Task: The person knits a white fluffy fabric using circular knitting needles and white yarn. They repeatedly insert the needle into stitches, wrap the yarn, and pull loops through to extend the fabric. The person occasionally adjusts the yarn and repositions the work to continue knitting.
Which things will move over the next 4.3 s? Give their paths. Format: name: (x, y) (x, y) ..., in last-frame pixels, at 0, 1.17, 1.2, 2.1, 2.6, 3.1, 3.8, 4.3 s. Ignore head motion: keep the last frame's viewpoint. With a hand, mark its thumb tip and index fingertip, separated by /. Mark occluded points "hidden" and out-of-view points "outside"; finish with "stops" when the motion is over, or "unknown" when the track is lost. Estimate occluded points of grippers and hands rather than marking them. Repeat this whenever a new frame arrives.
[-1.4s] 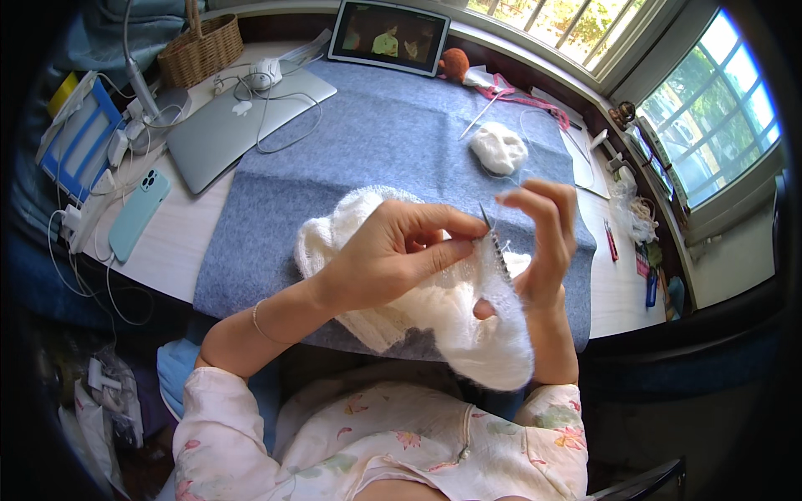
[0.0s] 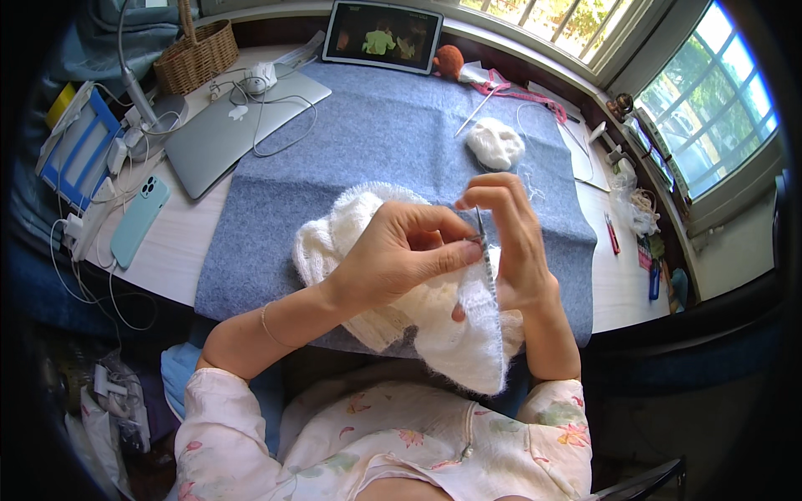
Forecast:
white fluffy knitted fabric: (429, 301) (442, 283) (443, 283) (430, 289) (438, 286) stops
metal circular knitting needles: (484, 244) (472, 221) (473, 218) (477, 225) (484, 214) (469, 215) (473, 218) (465, 220)
left hand: (473, 252)/(475, 244) (451, 231)/(468, 217) (453, 234)/(469, 220) (453, 240)/(463, 230) (455, 239)/(467, 226) (445, 220)/(455, 204) stops
right hand: (446, 295)/(472, 202) (520, 274)/(505, 231) (504, 277)/(505, 226) (480, 302)/(491, 217) (501, 249)/(508, 227) (498, 255)/(496, 236) (492, 260)/(489, 233) (497, 256)/(497, 244)

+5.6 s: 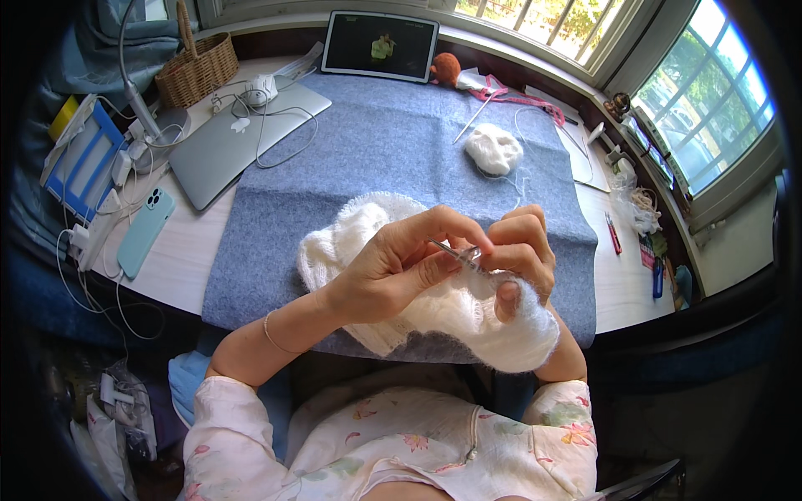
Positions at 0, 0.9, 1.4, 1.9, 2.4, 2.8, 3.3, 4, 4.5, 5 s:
metal circular knitting needles: (461, 256) (464, 221) (477, 233) (475, 233) (462, 220) (481, 244) (460, 239) (462, 241) (487, 243) (503, 232)
left hand: (459, 265)/(484, 242) (439, 224)/(447, 212) (452, 240)/(458, 230) (455, 246)/(466, 232) (438, 221)/(445, 209) (459, 246)/(464, 236) (453, 246)/(465, 234) (443, 232)/(449, 231) (463, 257)/(474, 243) (465, 257)/(475, 240)
right hand: (492, 284)/(479, 259) (498, 262)/(494, 245) (478, 288)/(494, 231) (501, 269)/(490, 242) (498, 261)/(494, 243) (460, 307)/(485, 215) (510, 271)/(485, 241) (482, 274)/(482, 242) (467, 287)/(489, 218) (487, 275)/(516, 229)

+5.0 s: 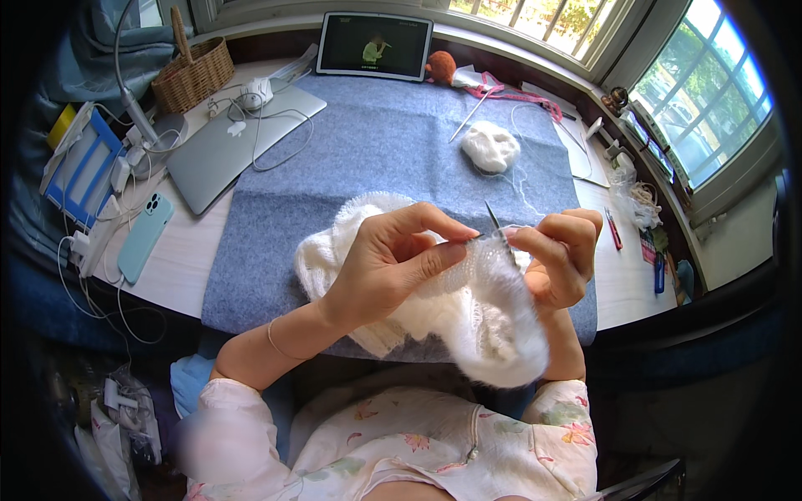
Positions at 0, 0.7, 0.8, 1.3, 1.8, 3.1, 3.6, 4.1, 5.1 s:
white fluffy knitted fabric: (436, 298) (435, 291) (435, 295) (434, 298) (426, 291) (422, 289) (426, 289) (430, 294) (434, 294)
metal circular knitting needles: (497, 230) (469, 231) (468, 236) (479, 235) (458, 217) (469, 225) (467, 231) (472, 234) (481, 220)
left hand: (459, 256)/(469, 239) (444, 247)/(460, 230) (448, 251)/(463, 233) (455, 258)/(466, 245) (443, 243)/(451, 230) (432, 241)/(445, 226) (439, 245)/(456, 232) (448, 255)/(463, 244) (447, 254)/(461, 239)
right hand: (482, 275)/(511, 227) (474, 282)/(488, 238) (470, 280)/(485, 237) (466, 283)/(489, 222) (464, 271)/(481, 226) (476, 277)/(502, 244) (465, 279)/(488, 240) (465, 279)/(487, 218) (476, 258)/(500, 231)

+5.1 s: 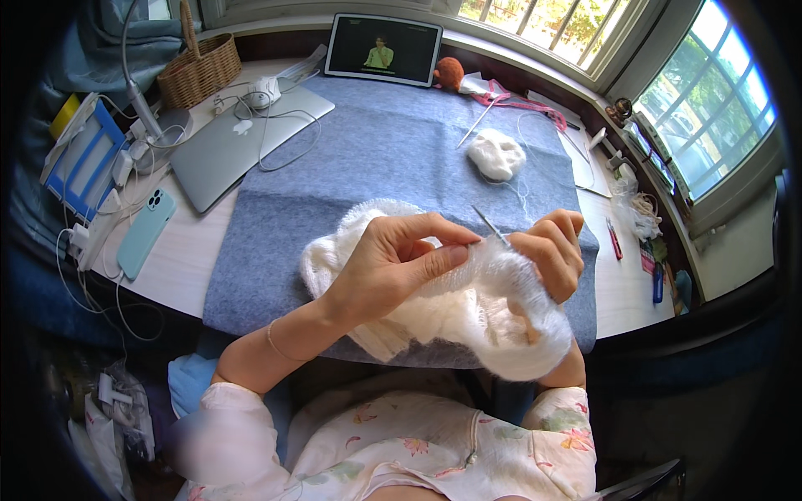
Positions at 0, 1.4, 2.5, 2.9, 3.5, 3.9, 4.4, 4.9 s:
metal circular knitting needles: (493, 229) (462, 247) (473, 231) (462, 244) (467, 224) (471, 224) (494, 227) (471, 229)
left hand: (458, 262)/(472, 247) (460, 253)/(473, 241) (459, 248)/(464, 234) (456, 245)/(466, 230) (451, 240)/(458, 227) (454, 240)/(459, 218) (456, 245)/(468, 231) (455, 246)/(463, 235)
right hand: (487, 267)/(511, 241) (472, 278)/(485, 251) (474, 289)/(501, 229) (469, 282)/(489, 247) (470, 276)/(495, 236) (472, 284)/(493, 236) (490, 266)/(516, 248) (468, 273)/(492, 241)

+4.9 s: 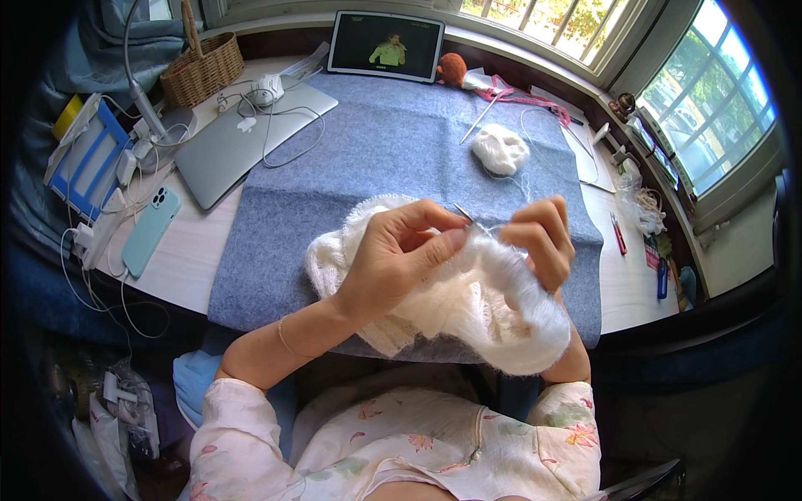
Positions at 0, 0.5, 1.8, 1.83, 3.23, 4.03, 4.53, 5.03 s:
metal circular knitting needles: (474, 222) (467, 217) (469, 223) (469, 223) (475, 237) (485, 241) (492, 218) (466, 221)
left hand: (458, 238)/(466, 228) (452, 231)/(460, 210) (450, 238)/(464, 220) (451, 238)/(464, 220) (465, 249)/(483, 224) (471, 255)/(471, 250) (452, 238)/(468, 227) (450, 235)/(467, 220)
right hand: (472, 266)/(495, 233) (475, 268)/(495, 227) (484, 279)/(506, 240) (483, 280)/(505, 241) (475, 267)/(493, 239) (457, 294)/(487, 222) (490, 265)/(517, 230) (483, 278)/(503, 246)

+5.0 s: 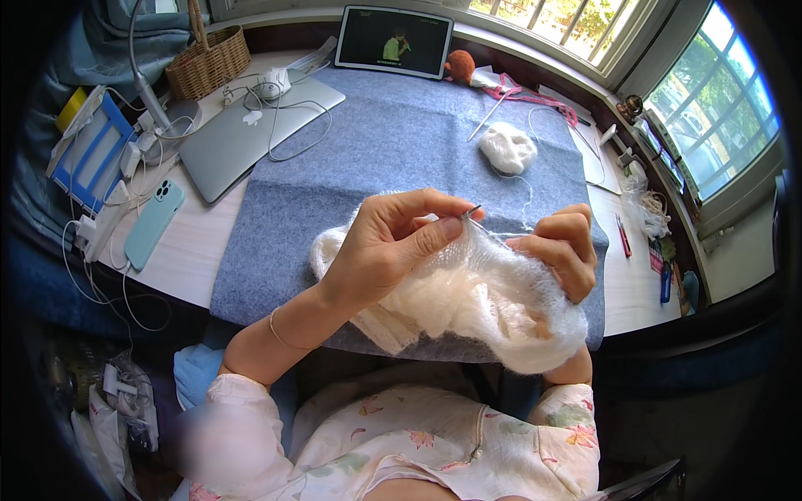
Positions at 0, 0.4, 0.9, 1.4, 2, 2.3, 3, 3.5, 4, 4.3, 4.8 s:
white fluffy knitted fabric: (454, 288) (447, 308) (451, 286) (454, 297) (449, 290) (448, 302) (455, 290) (450, 302) (457, 291) (455, 302) (453, 291)
metal circular knitting needles: (474, 219) (495, 255) (466, 213) (501, 222) (483, 216) (492, 233) (489, 219) (495, 232) (478, 227) (477, 250) (495, 224)
left hand: (458, 233)/(475, 219) (474, 264)/(490, 249) (454, 226)/(463, 221) (473, 250)/(486, 235) (464, 232)/(473, 220) (471, 245)/(480, 233) (464, 234)/(475, 218) (474, 247)/(482, 237) (461, 234)/(478, 209) (476, 262)/(497, 241) (461, 239)/(470, 225)
right hand: (490, 277)/(511, 245) (467, 292)/(488, 210) (490, 266)/(503, 232) (496, 257)/(524, 235) (488, 257)/(511, 237) (475, 271)/(505, 214) (494, 258)/(517, 239) (469, 281)/(490, 218) (478, 277)/(494, 240) (474, 274)/(496, 255) (495, 262)/(524, 244)

